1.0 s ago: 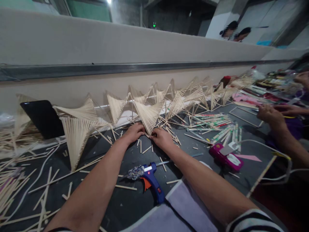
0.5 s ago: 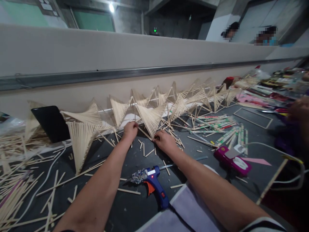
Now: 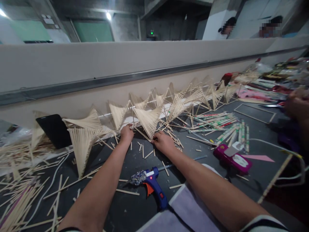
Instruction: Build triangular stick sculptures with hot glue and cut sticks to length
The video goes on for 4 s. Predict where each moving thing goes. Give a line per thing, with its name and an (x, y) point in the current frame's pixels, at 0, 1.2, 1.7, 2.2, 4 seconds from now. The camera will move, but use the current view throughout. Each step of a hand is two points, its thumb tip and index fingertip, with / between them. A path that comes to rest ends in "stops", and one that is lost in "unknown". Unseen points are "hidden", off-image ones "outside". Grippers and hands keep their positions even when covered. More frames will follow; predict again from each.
thin wooden stick: (142, 135) (144, 135) (145, 146) (147, 142) (146, 139)
right hand: (152, 142)/(154, 139) (152, 141)/(155, 139) (157, 144)/(162, 144) (160, 147)/(161, 144) (158, 148)/(161, 145)

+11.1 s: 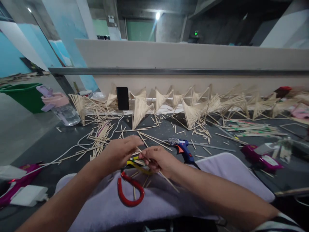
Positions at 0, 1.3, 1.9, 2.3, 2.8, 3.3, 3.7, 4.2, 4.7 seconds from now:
scissors with red and yellow handles: (129, 179) (129, 179) (140, 169) (149, 159) (158, 148) (150, 159) (149, 158) (148, 158) (147, 165)
thin wooden stick: (158, 170) (111, 141) (103, 144) (96, 142) (107, 149) (114, 157) (116, 156) stops
left hand: (135, 150)/(140, 146) (106, 127)/(107, 125) (101, 127)/(102, 125) (96, 127)/(96, 126) (114, 134)/(114, 137) (123, 142)/(121, 142) (125, 144)/(123, 144) (125, 145)/(123, 146) (127, 145)/(124, 147)
right hand: (143, 154)/(140, 158) (140, 155)/(136, 155) (142, 158)/(135, 152) (144, 150)/(136, 146) (148, 149)/(143, 139) (150, 158)/(139, 144) (151, 156)/(141, 141) (151, 156)/(140, 141) (149, 161)/(140, 147)

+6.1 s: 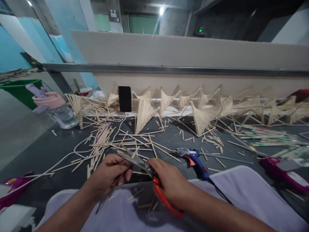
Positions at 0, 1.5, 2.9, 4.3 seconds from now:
thin wooden stick: (117, 180) (124, 172) stops
left hand: (133, 163)/(131, 173) (133, 163)/(132, 174) (134, 164)/(133, 176) (133, 162)/(134, 167)
right hand: (155, 184)/(146, 167) (157, 180)/(148, 167) (158, 179)/(148, 167) (158, 177)/(148, 165)

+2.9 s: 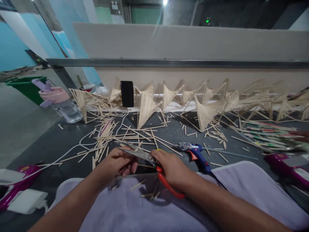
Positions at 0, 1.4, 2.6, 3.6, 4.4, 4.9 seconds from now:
scissors with red and yellow handles: (156, 165) (156, 165) (157, 164) (158, 164) (164, 167) (171, 150)
thin wooden stick: (126, 164) (126, 163) (125, 163) (123, 164) (123, 165) (114, 138)
left hand: (136, 155)/(135, 167) (135, 153)/(136, 159) (135, 153)/(137, 156) (134, 151)/(136, 154) (134, 156)/(135, 167) (122, 140)/(126, 141)
right hand: (160, 170)/(150, 159) (160, 168)/(150, 157) (161, 166)/(151, 156) (162, 165)/(151, 155) (168, 175)/(153, 170) (173, 166)/(161, 157)

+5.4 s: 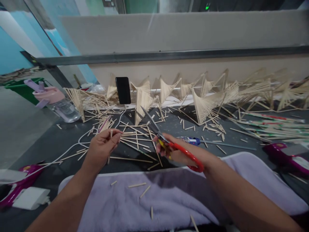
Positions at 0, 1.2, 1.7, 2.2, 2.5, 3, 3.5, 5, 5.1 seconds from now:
scissors with red and yellow handles: (167, 142) (167, 167) (146, 187) (146, 187) (145, 183) (142, 171) (148, 166) (152, 187) (152, 187)
thin wooden stick: (111, 135) hidden hidden hidden hidden (88, 138) (89, 149) (120, 180) (121, 180)
thin wooden stick: hidden hidden hidden hidden hidden (102, 139) (100, 137) (135, 167) (135, 168)
left hand: (122, 137)/(122, 134) (111, 134)/(116, 137) unknown
right hand: (167, 155)/(155, 143) (159, 155)/(151, 143) (155, 185)/(139, 166) (155, 190)/(139, 166) (156, 187)/(140, 161) (156, 173)/(139, 156) (154, 170)/(143, 156) (134, 153)/(130, 148) (131, 157)/(127, 152)

